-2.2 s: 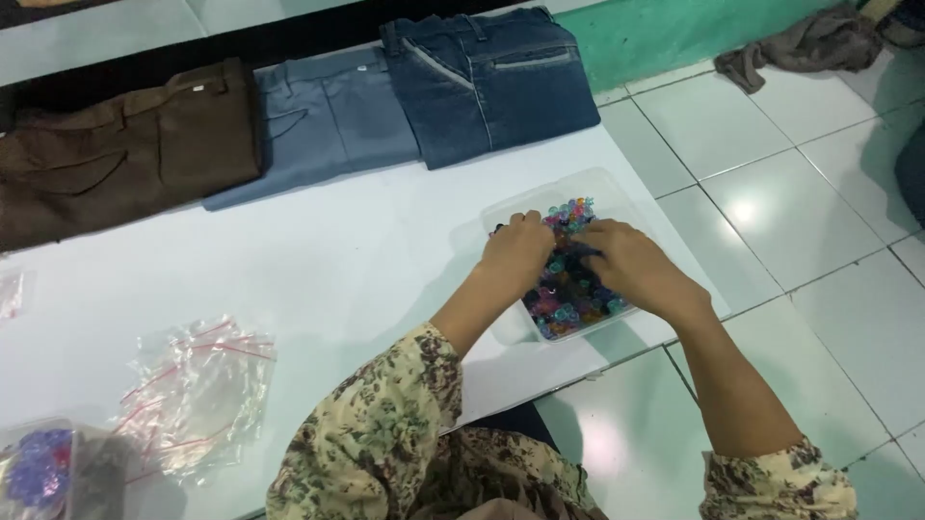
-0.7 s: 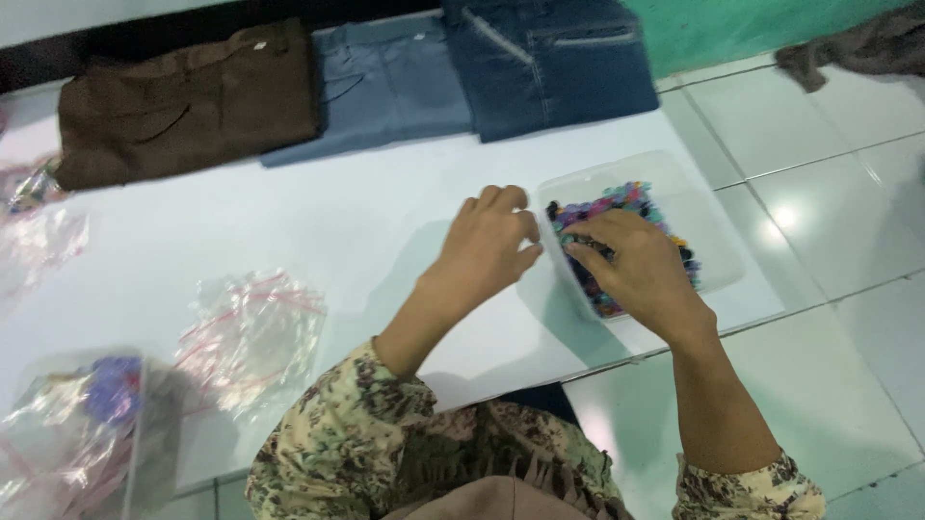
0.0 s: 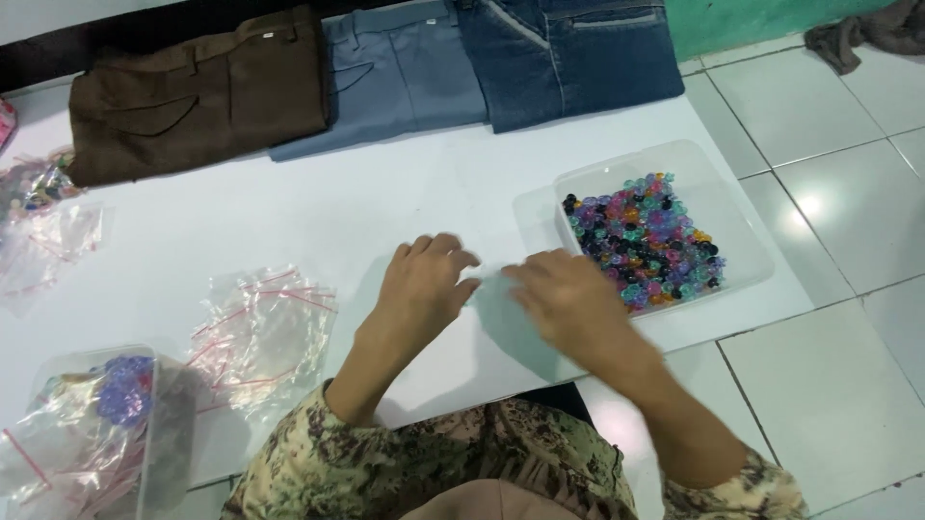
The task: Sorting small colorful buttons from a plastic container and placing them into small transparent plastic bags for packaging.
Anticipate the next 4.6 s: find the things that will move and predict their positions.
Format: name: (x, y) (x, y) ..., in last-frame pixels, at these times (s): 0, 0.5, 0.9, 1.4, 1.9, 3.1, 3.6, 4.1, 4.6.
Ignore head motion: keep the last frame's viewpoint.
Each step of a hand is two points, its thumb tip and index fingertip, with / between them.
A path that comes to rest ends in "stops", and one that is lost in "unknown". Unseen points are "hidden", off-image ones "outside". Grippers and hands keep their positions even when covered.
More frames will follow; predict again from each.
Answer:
teal button: hidden hidden hidden (477, 274) (459, 332) hidden (461, 330) stops
left hand: (470, 283)/(471, 263) (633, 188)/(628, 199) (618, 191)/(619, 197) (490, 279)/(463, 273) (472, 341)/(447, 328) (606, 222)/(612, 217) (534, 232)/(529, 226) (445, 284)/(438, 281) (466, 257)/(465, 247)
right hand: (512, 288)/(507, 274) (662, 241)/(670, 238) (656, 242)/(664, 250) (598, 259)/(598, 241) (482, 329)/(474, 315) (646, 238)/(650, 253) (654, 211)/(639, 203) (465, 281)/(454, 274) (515, 276)/(499, 261)

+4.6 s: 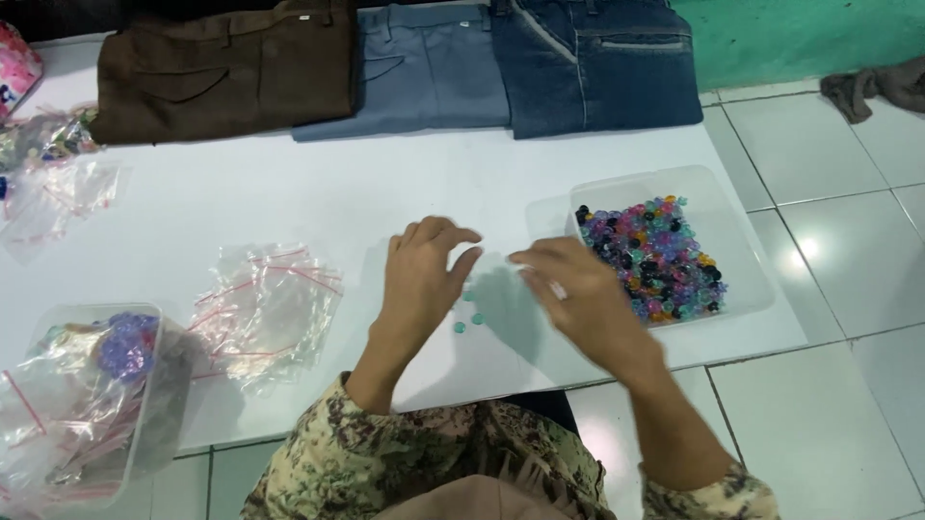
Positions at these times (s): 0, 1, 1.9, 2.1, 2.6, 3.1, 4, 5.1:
left hand: (475, 251)/(475, 241) (590, 221)/(595, 216) (438, 261)/(432, 251) (440, 271)/(437, 259) (516, 231)/(515, 221) (615, 272)/(624, 285) (611, 265)/(610, 281) (455, 334)/(450, 334)
right hand: (522, 273)/(509, 257) (610, 248)/(611, 230) (457, 256)/(453, 249) (455, 259)/(453, 249) (566, 236)/(560, 212) (650, 306)/(636, 303) (656, 299)/(663, 301) (485, 337)/(482, 320)

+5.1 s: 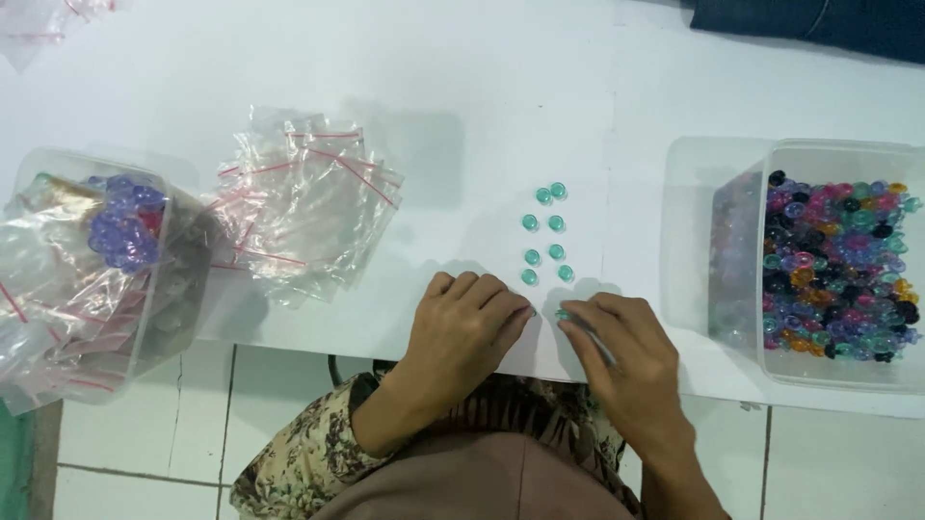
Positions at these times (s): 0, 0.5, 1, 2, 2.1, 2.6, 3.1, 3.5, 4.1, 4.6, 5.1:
left hand: (526, 306)/(521, 306) (522, 304)/(521, 288) (762, 332)/(772, 354) (784, 333)/(781, 365) (791, 336)/(790, 367) (808, 355)/(843, 307) (701, 260)/(715, 246) (539, 178)/(534, 169) (494, 165)/(495, 157) (321, 243)/(278, 203) (348, 244)/(295, 197)
right hand: (566, 323)/(568, 302) (573, 340)/(574, 307) (879, 364)/(891, 334) (860, 327)/(830, 299) (863, 330)/(836, 292) (866, 286)/(880, 277) (810, 234)/(844, 226) (548, 176)/(564, 165) (554, 179)/(556, 174) (345, 218)/(358, 186) (340, 227)/(347, 217)

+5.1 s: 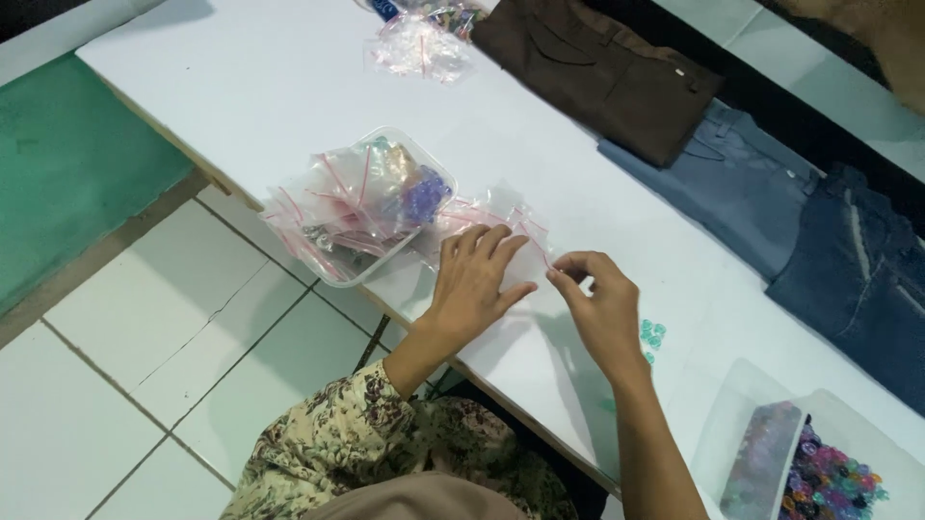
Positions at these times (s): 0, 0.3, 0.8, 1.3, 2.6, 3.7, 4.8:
small clear zip bag: (538, 248) (663, 290) (691, 304) (682, 299) (664, 305) (655, 299) (656, 295)
left hand: (531, 286)/(523, 239) (646, 288)/(644, 282) (669, 307)/(684, 283) (681, 328)/(705, 285) (663, 329)/(679, 290) (655, 323)/(674, 282) (655, 316)/(675, 279)
right hand: (548, 272)/(555, 270) (676, 292)/(686, 290) (689, 314)/(702, 306) (693, 309)/(690, 296) (695, 304)/(696, 302) (682, 322)/(690, 313) (650, 342)/(648, 331)

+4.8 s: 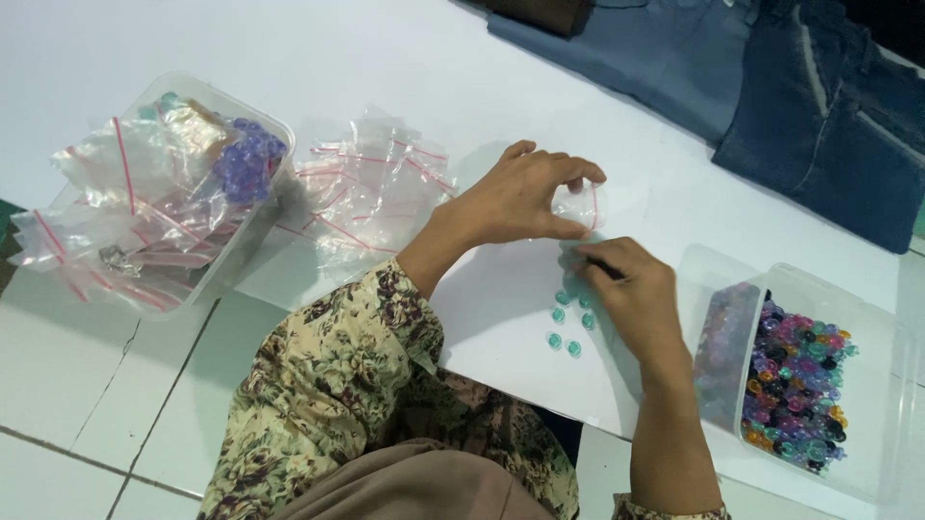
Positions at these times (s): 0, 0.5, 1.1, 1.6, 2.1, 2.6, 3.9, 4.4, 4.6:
small clear zip bag: (577, 207) (578, 216) (564, 181) (557, 256) (545, 224) (554, 258) (575, 255) (565, 166) (540, 142)
teal button: (558, 315) (558, 315) (558, 315) (558, 315) (543, 311) (589, 266) hidden hidden hidden
teal button: (588, 321) (588, 321) (588, 321) (588, 321) (592, 294) (597, 265) hidden hidden hidden
left hand: (580, 232)/(596, 180) (587, 241)/(605, 192) (574, 213)/(587, 152) (576, 282)/(595, 241) (569, 244)/(587, 194) (574, 289)/(599, 244) (596, 269)/(627, 248) (573, 160)/(612, 130) (546, 133)/(591, 104)
right hand: (582, 262)/(576, 250) (625, 237)/(627, 224) (554, 293)/(551, 282) (612, 268)/(612, 246) (534, 319)/(543, 313) (596, 278)/(602, 251) (644, 254)/(641, 242) (559, 273)/(554, 264) (440, 275)/(435, 246)

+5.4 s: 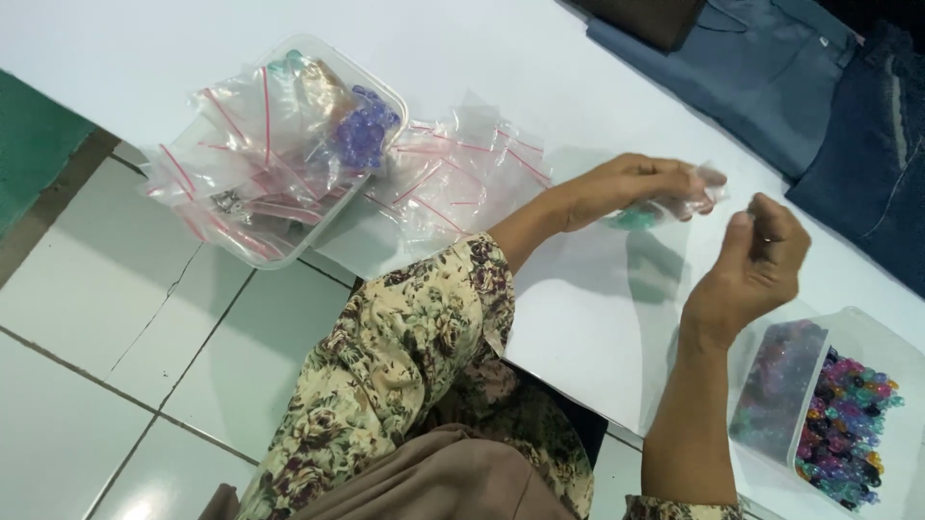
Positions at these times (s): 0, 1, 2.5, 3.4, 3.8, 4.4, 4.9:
small clear zip bag: (668, 202) (649, 170) (669, 225) (740, 216) (736, 230) (738, 222) (745, 228)
left hand: (697, 186)/(726, 182) (669, 117)/(699, 124) (722, 242)/(727, 218) (710, 238)/(711, 210) (714, 238)/(714, 213) (724, 236)/(712, 230) (714, 240)/(706, 234)
right hand: (748, 215)/(758, 201) (521, 372)/(513, 316) (783, 208)/(752, 215) (724, 236)/(721, 232) (723, 230)/(718, 232) (726, 230)/(716, 234) (735, 232)/(724, 229)

